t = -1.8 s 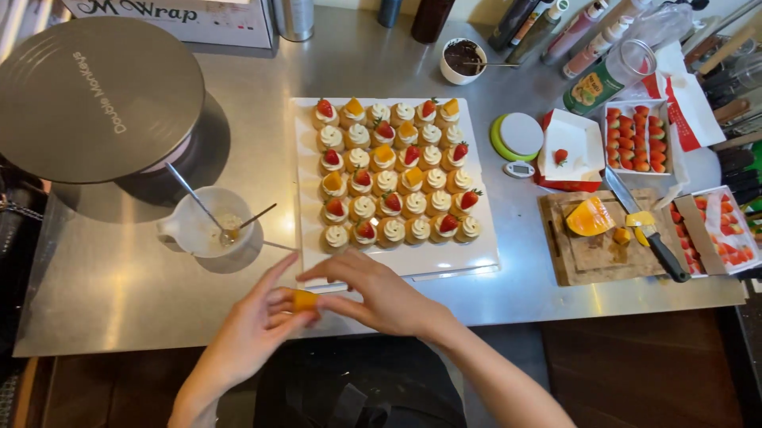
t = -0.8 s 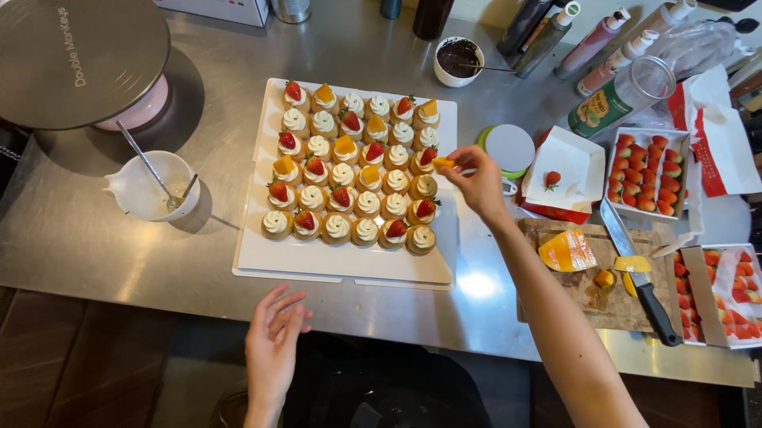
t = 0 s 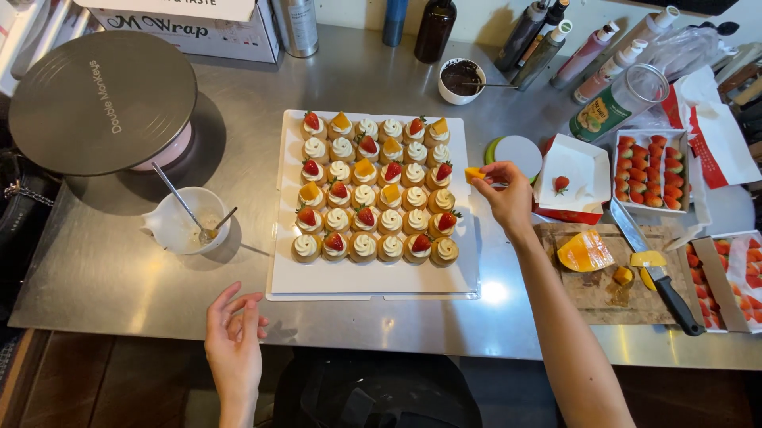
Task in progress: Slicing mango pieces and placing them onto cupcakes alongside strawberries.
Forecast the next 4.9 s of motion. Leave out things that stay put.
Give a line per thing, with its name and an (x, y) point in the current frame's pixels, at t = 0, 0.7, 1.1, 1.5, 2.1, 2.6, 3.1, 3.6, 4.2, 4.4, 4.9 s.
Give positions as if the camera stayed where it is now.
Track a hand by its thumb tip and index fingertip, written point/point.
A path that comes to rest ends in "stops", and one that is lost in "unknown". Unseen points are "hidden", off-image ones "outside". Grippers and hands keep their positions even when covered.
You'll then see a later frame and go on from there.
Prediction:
small mango piece: (474, 174) (446, 153) (454, 196) (376, 229) (360, 238) (370, 247) stops
small mango piece: (623, 275) (623, 275) (623, 275) (623, 275) (623, 275) (623, 275) (629, 278) (641, 279) (186, 318) (134, 302) (129, 257)
thin brown brush: (223, 221) (223, 221) (223, 221) (223, 221) (223, 221) (223, 221) (223, 221) (223, 221) (223, 221) (208, 220) (165, 258)
left hand: (254, 305)/(240, 287) (219, 321)/(203, 305) (237, 295)/(222, 277) (237, 300)/(225, 281) (236, 304)/(229, 285) (240, 295)/(234, 281) (424, 290)/(417, 268) (476, 298)/(483, 284) (159, 329)/(188, 300) (101, 314)/(141, 281) (101, 264)/(134, 238)
right hand: (473, 182)/(482, 173) (447, 161)/(455, 152) (453, 204)/(460, 194) (378, 237)/(385, 228) (364, 245)/(369, 238) (554, 247)/(563, 238) (641, 276)/(640, 268) (617, 281)/(630, 271) (222, 245)/(249, 203) (213, 206)/(214, 211) (166, 249)/(166, 259)

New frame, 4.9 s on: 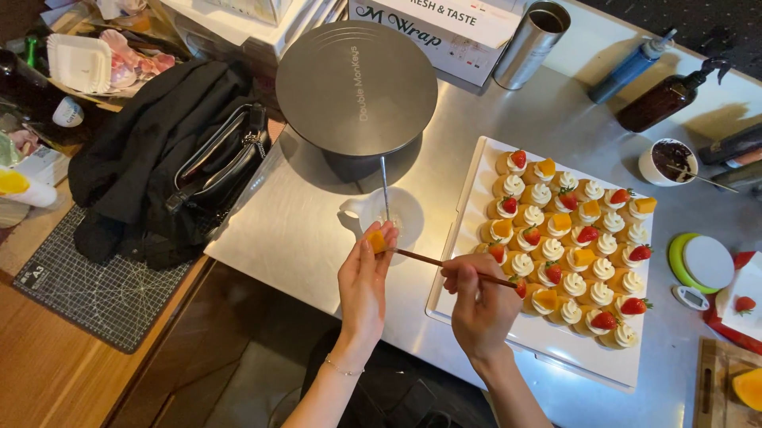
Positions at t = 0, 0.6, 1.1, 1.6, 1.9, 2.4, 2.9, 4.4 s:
small mango piece: (376, 241) (369, 241) (365, 255) (564, 322) (665, 380) (718, 335) (701, 334) (640, 337)
thin brown brush: (446, 265) (438, 274) (428, 236) (428, 229) stops
left hand: (364, 242)/(382, 224) (358, 236)/(376, 222) (361, 253)/(368, 236) (550, 336)/(542, 304) (632, 384)/(617, 352) (469, 406)/(454, 379) (423, 405)/(415, 384) (425, 417)/(416, 399)
right hand: (466, 262)/(451, 267) (455, 269)/(440, 276) (429, 242)/(432, 237) (574, 347)/(593, 330) (658, 400)/(676, 382) (714, 343)/(723, 333) (698, 342)/(708, 335) (642, 346)/(641, 336)

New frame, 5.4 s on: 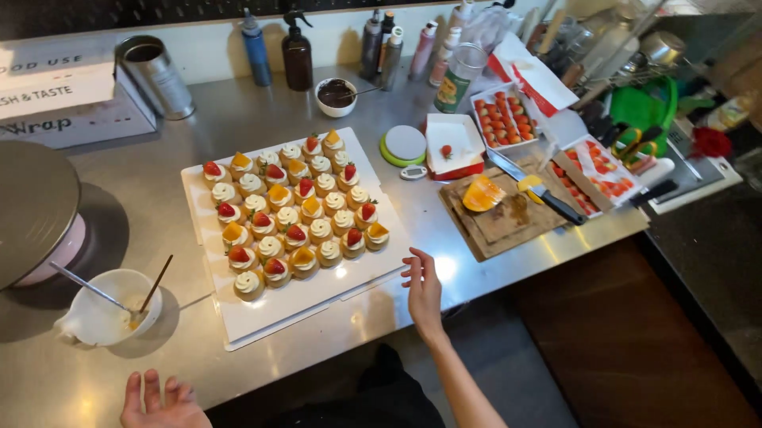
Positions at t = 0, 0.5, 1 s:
left hand: (137, 377)/(139, 366) (144, 400)/(149, 378) (156, 413)/(162, 388)
right hand: (420, 260)/(414, 252) (390, 332)/(396, 314) (391, 343)/(404, 323)

